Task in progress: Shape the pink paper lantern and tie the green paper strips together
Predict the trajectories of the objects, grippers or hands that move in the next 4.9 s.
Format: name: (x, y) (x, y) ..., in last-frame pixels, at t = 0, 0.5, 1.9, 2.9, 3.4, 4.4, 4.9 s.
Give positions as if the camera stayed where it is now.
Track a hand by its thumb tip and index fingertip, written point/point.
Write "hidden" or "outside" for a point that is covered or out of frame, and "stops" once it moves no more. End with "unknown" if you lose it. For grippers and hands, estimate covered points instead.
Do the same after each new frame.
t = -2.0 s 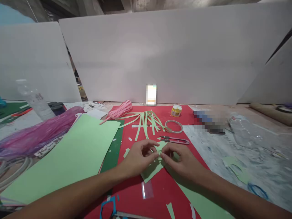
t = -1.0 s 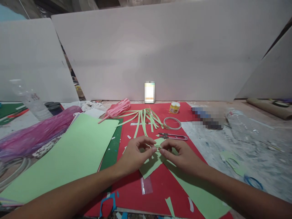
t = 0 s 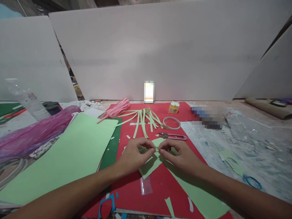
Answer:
pink paper lantern: (118, 109) (118, 109) (126, 82) (149, 79) (124, 88) (125, 98) (129, 79)
left hand: (154, 149)/(155, 151) (155, 149)/(155, 151) (116, 108)/(116, 110) (131, 127)/(132, 130) (134, 118)/(135, 120) (127, 117)/(132, 118) (134, 120)/(135, 120)

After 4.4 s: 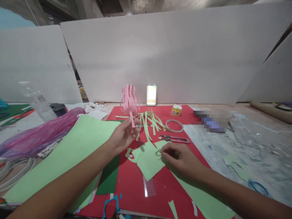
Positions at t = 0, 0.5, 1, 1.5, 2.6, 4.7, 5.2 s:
pink paper lantern: (130, 100) (134, 83) (141, 78) (141, 76) (151, 98) (170, 97) (170, 96)
small green paper ring: (159, 151) (159, 151) (159, 151) (159, 151) (162, 145) hidden hidden
left hand: (131, 119)/(136, 120) (138, 122)/(139, 122) (140, 124)/(141, 126) (141, 125)/(142, 128) (147, 133)/(147, 135) (150, 142)/(143, 150) unknown
right hand: (163, 155)/(162, 158) (163, 155)/(162, 158) (164, 156)/(162, 159) (164, 154)/(162, 158) (164, 145)/(166, 148) (165, 149)/(165, 153) (165, 150)/(164, 152)

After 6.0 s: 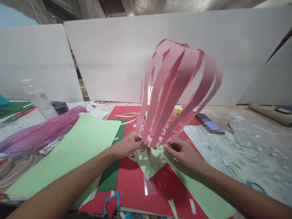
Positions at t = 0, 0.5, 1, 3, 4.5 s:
pink paper lantern: (174, 91) (170, 102) (155, 105) (121, 111) (121, 111)
bundle of green paper strips: hidden hidden hidden (143, 147) (163, 149)
small green paper ring: hidden (161, 147) (161, 147) hidden (193, 117)
left hand: (150, 146)/(151, 153) (151, 140)/(152, 145) (149, 134)/(150, 134) (148, 133)/(145, 137) (149, 136)/(150, 133)
right hand: (165, 148)/(165, 151) (165, 148)/(165, 150) (165, 149)/(166, 152) (166, 147)/(165, 150) (195, 119)/(196, 121)

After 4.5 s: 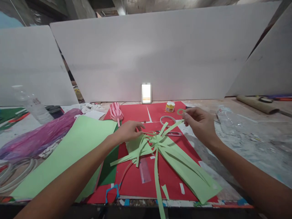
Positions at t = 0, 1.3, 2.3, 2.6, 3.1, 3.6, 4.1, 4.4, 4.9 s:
bundle of green paper strips: (156, 143) (147, 139) (148, 139) (147, 141) (148, 140) stops
small green paper ring: (181, 112) (171, 120) (160, 104) (158, 106) (158, 97) (159, 99) stops
left hand: (144, 132)/(144, 130) (149, 117)/(149, 116) (160, 109)/(162, 114) (155, 110)/(161, 109) (159, 103)/(164, 99) (159, 102)/(163, 100) (161, 104)/(164, 102) (161, 102)/(163, 103) (159, 102)/(163, 102)
right hand: (183, 114)/(184, 115) (175, 122)/(174, 123) (163, 105)/(162, 105) (166, 110)/(165, 108) (164, 100)/(163, 99) (163, 102)/(163, 101) (164, 102)/(165, 101) (164, 102)/(165, 101) (162, 104)/(161, 103)

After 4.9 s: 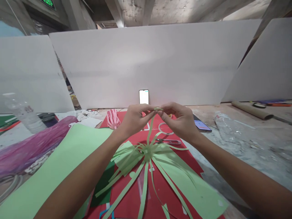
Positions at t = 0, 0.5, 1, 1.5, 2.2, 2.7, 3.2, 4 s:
small green paper ring: (158, 109) (159, 109) (158, 109) (157, 109) (158, 116) (158, 118) hidden hidden
left hand: (157, 111)/(161, 111) (157, 113)/(159, 112) (158, 112)/(158, 113) (157, 114)/(158, 114) (155, 119)/(157, 119) (154, 120)/(156, 120) (152, 119)/(154, 123) (142, 132)/(144, 129)
right hand: (160, 113)/(159, 112) (159, 113)/(158, 113) (160, 114)/(159, 114) (160, 114)/(159, 114) (160, 119)/(159, 118) (160, 120)/(159, 118) (161, 125)/(158, 124) (154, 140)/(156, 145)

